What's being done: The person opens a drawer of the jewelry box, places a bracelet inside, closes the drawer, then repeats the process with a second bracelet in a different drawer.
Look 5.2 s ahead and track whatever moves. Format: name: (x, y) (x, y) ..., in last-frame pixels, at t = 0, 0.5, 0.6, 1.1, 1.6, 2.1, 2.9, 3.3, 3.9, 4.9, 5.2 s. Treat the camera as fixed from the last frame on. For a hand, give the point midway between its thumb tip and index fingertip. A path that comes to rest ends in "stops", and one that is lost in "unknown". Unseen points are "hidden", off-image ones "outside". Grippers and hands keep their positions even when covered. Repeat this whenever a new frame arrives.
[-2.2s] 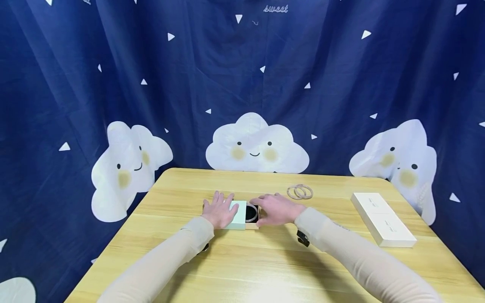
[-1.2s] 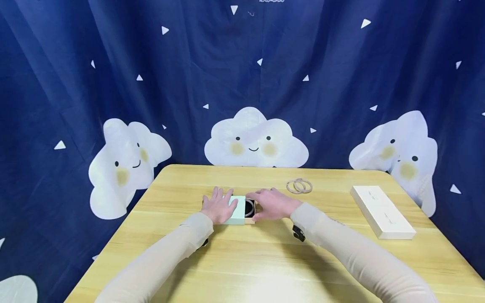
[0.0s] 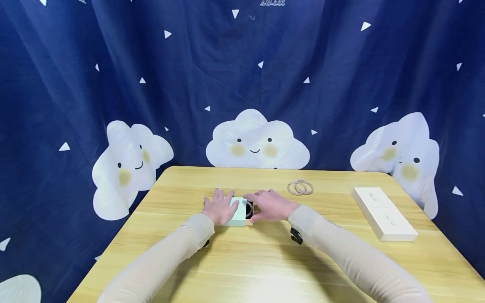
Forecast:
right hand: (244, 210) (243, 210) (243, 210) (241, 211) (241, 210) (240, 211) (240, 210) (236, 208) (232, 208) stops

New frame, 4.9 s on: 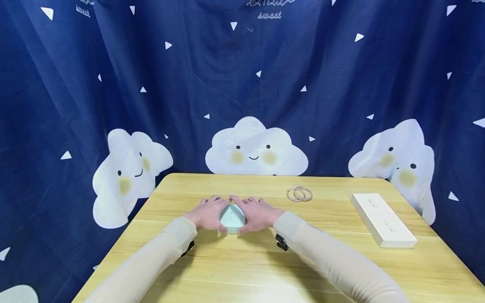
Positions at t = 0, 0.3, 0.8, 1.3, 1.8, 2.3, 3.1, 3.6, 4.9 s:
mint green jewelry box with drawer: (232, 218) (230, 217) (219, 216) stops
left hand: (228, 216) (225, 215) (216, 214) (210, 216) (213, 218) (219, 204) stops
right hand: (232, 216) (229, 215) (219, 214) (214, 217) (214, 218) (230, 215) (255, 216) (263, 216) (301, 216)

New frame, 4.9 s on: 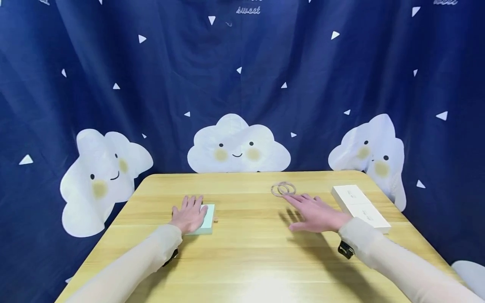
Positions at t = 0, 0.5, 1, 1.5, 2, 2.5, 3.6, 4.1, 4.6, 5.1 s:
right hand: (284, 211) (304, 208) (324, 208) (336, 212) (349, 216) (350, 217) (350, 218) (352, 218) (354, 219) (356, 219)

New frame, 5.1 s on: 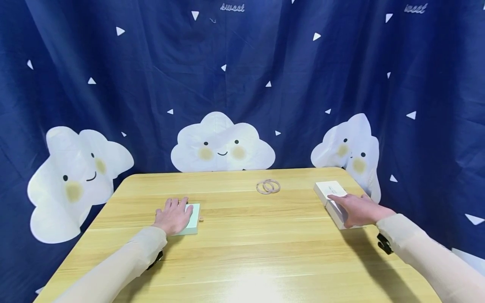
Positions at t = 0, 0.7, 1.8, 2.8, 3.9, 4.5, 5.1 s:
white jewelry box: (348, 214) (348, 215) (347, 215) (344, 212) (326, 206) (308, 203) (287, 203)
right hand: (337, 214) (336, 214) (340, 214) (336, 212) (316, 204) (299, 201) (277, 202)

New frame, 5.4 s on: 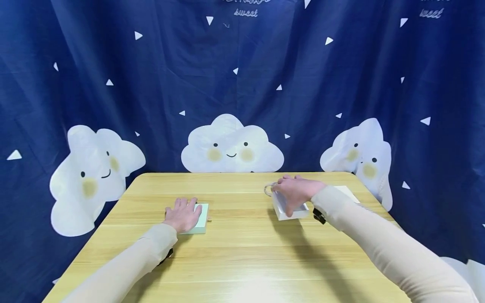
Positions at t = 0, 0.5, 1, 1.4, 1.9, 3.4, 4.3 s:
white jewelry box: (289, 205) (279, 208) (273, 211) stops
left hand: (196, 202) (197, 202) (197, 202) (197, 202) (197, 202) (197, 202) (231, 195)
right hand: (279, 205) (269, 207) (262, 211) (262, 213) (259, 214) (263, 209) (285, 212)

